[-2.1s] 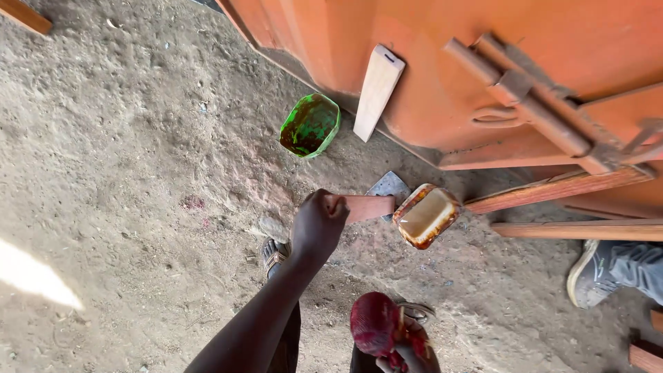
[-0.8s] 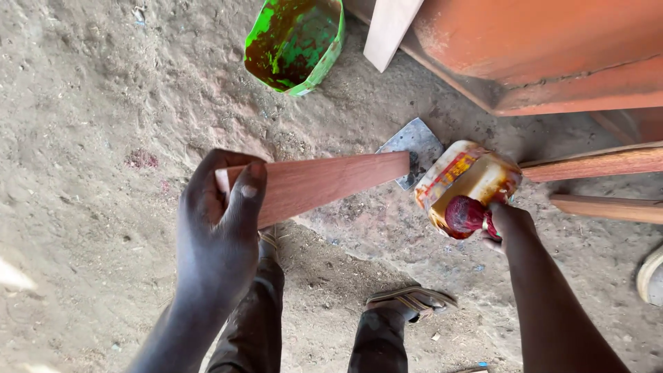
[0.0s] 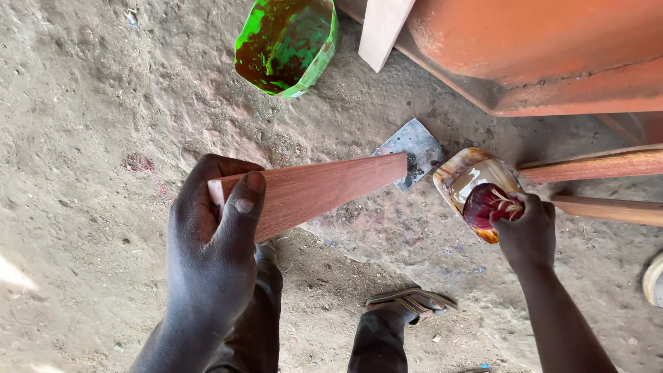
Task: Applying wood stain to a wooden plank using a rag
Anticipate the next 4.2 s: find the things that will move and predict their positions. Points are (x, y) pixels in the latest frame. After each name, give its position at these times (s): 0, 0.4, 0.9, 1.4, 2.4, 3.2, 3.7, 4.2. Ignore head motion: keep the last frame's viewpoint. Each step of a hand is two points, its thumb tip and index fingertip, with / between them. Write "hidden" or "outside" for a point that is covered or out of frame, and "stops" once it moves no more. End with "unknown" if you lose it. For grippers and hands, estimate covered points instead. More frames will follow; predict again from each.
reddish wooden plank: (313, 189) (320, 192) (328, 195) (311, 185) (262, 187) (300, 183) (302, 179) (297, 192)
red balled rag: (490, 207) (479, 189) (504, 220) (463, 215) (311, 196) (264, 229) (279, 203) (405, 174)
left hand: (253, 177)/(262, 191) (260, 181)/(268, 191) (267, 176)/(272, 202) (183, 177)/(238, 188) (180, 185)/(208, 205) (159, 185)/(199, 210) (156, 187)/(183, 185) (170, 212)/(190, 212)
right hand: (495, 215)/(515, 195) (488, 207)/(496, 179) (512, 227)/(530, 214) (479, 238)/(486, 217) (326, 223)/(335, 174) (291, 249)/(290, 205) (288, 229)/(298, 192) (406, 191)/(414, 162)

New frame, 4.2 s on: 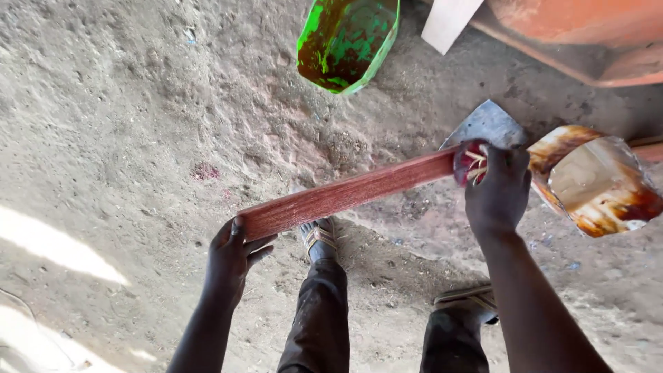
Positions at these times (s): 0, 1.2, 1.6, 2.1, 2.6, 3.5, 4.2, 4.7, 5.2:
reddish wooden plank: (354, 191) (362, 199) (361, 205) (361, 211) (372, 210) (366, 216) (363, 209) (364, 215) hidden
red balled rag: (471, 164) (411, 196) (399, 179) (462, 169) (281, 288) (299, 284) (446, 189) (445, 170) (238, 322)
left hand: (237, 218)/(254, 217) (254, 233)/(264, 236) (253, 240)/(265, 240) (252, 254)/(261, 255) (262, 280)/(277, 264) (247, 273)/(268, 269) (247, 263)/(263, 261) (251, 268)/(269, 269) unknown
right hand: (474, 182)/(482, 150) (428, 215)/(428, 181) (412, 190)/(391, 168) (465, 186)/(471, 156) (278, 320)/(284, 268) (296, 298)/(310, 267) (455, 209)/(453, 169) (443, 190)/(443, 157) (243, 331)/(237, 312)

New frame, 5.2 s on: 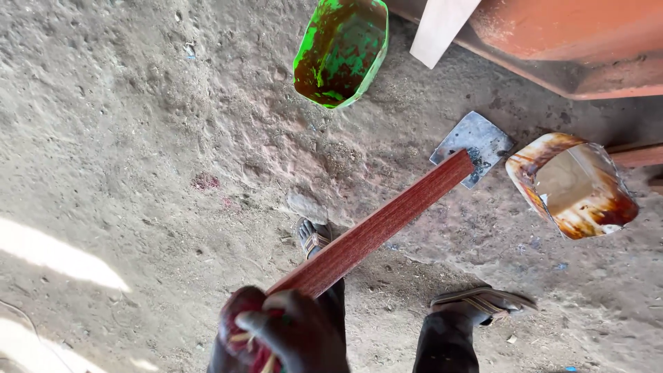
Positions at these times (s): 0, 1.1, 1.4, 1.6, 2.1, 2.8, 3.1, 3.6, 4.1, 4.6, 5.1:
reddish wooden plank: hidden (419, 218) (428, 234) (481, 254) (456, 236) (367, 277) (356, 281) (429, 212) (323, 248) (337, 251) (339, 249)
red balled rag: (249, 326) (482, 284) (482, 290) (502, 287) (537, 238) (465, 281) (444, 303) (387, 299) (364, 254) (387, 212) (398, 217)
square grey metal plate: (472, 147) (472, 147) (461, 158) stops
right hand: (253, 335)/(247, 317) (492, 300)/(502, 268) (492, 305)/(503, 274) (514, 303)/(533, 273) (555, 264)/(567, 210) (487, 294)/(498, 252) (454, 318)/(469, 280) (403, 300)/(413, 273) (375, 275)/(370, 234) (374, 210)/(391, 199) (402, 234)/(406, 200)

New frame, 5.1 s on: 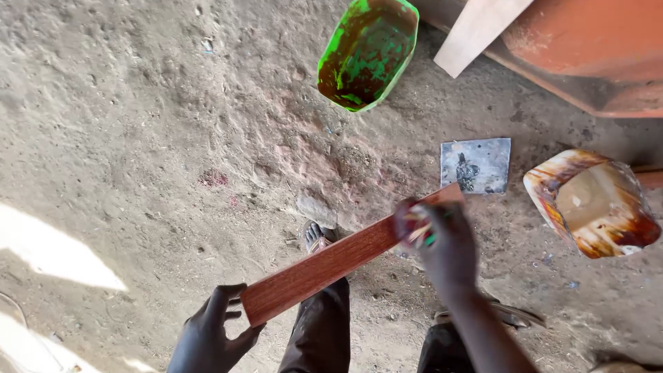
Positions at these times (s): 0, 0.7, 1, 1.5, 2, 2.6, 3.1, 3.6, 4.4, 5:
reddish wooden plank: (350, 253) (354, 252) (357, 252) (357, 257) (361, 257) (363, 257) (364, 261) (369, 260) (394, 244) (373, 258)
red balled rag: (413, 224) (483, 210) (412, 252) (466, 196) (249, 351) (501, 235) (584, 196) (613, 224) (334, 318) (304, 346)
left hand: (262, 326)/(243, 289) (262, 324)/(247, 289) (265, 327)/(251, 293) (267, 337)/(254, 298) (277, 339)/(257, 295) (272, 345)/(255, 294) (275, 340)/(253, 289) (287, 341)/(260, 282) (308, 333)/(288, 276) (298, 333)/(284, 277)
right hand: (416, 242)/(423, 207) (485, 221)/(496, 195) (401, 266)/(411, 236) (468, 202)/(479, 177) (253, 356)/(248, 323) (511, 250)/(524, 215) (592, 219)/(599, 188) (633, 239)/(648, 227) (379, 336)/(367, 287) outside/(317, 322)

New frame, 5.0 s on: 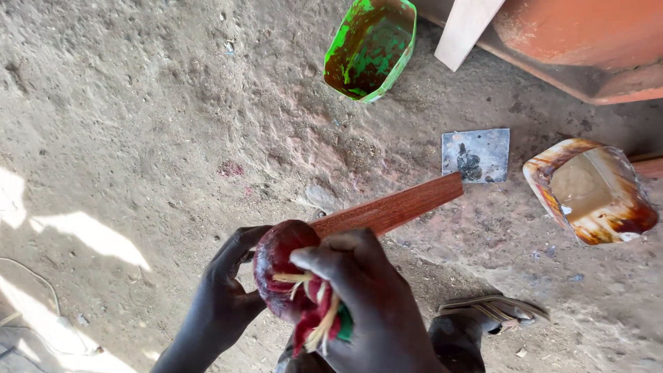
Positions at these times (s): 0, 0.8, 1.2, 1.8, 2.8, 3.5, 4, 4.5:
reddish wooden plank: (363, 220) (343, 232) (349, 230) (345, 237) (353, 235) (481, 173) outside outside
red balled rag: (293, 276) (373, 227) (412, 201) (374, 231) (457, 199) (455, 287) (507, 299) (527, 338)
left hand: (293, 283)/(282, 234) (260, 281)/(249, 244) (260, 286)/(248, 250) (261, 288)/(248, 250) (265, 296)/(251, 256) (554, 199)/(560, 141) unknown
right hand: (295, 311)/(304, 252) (368, 234)/(379, 213) (410, 215)/(418, 186) (376, 245)/(378, 216) (458, 208)/(466, 185) (463, 290)/(473, 269) (517, 305)/(525, 284) (534, 348)/(547, 325)

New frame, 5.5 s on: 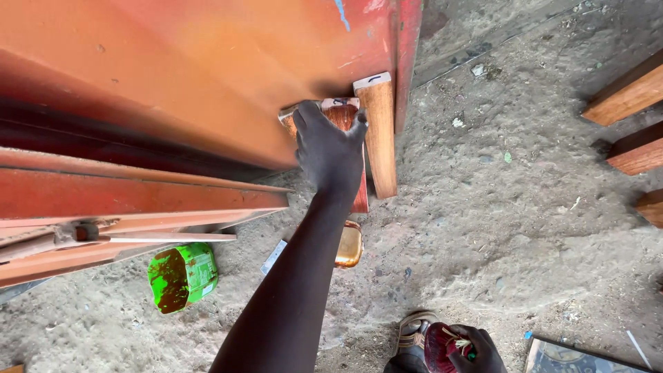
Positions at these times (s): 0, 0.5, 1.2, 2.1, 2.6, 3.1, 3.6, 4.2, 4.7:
reddish wooden plank: (352, 155) (344, 127) (370, 143) stops
red balled rag: (445, 346) (427, 346) (409, 340) (348, 58) (370, 339) (338, 329) (334, 356) (348, 346) (333, 344)
pale wooden plank: (171, 237) (171, 237) (171, 237) (172, 236) (159, 269) (202, 311) (219, 317) (210, 352) (207, 347)
left hand: (363, 116)/(324, 116) (354, 114)/(298, 101) (154, 246)/(104, 256) (123, 236)/(86, 244) (142, 285)/(99, 279) (168, 352)/(143, 328) (196, 363)/(167, 334) outside outside
right hand: (450, 348)/(451, 328) (435, 347)/(432, 325) (415, 340)/(409, 316) (355, 86)/(370, 80) (377, 344)/(391, 337) (347, 336)/(363, 324) (342, 363)/(357, 351) (357, 352)/(370, 340) (337, 352)/(346, 320)

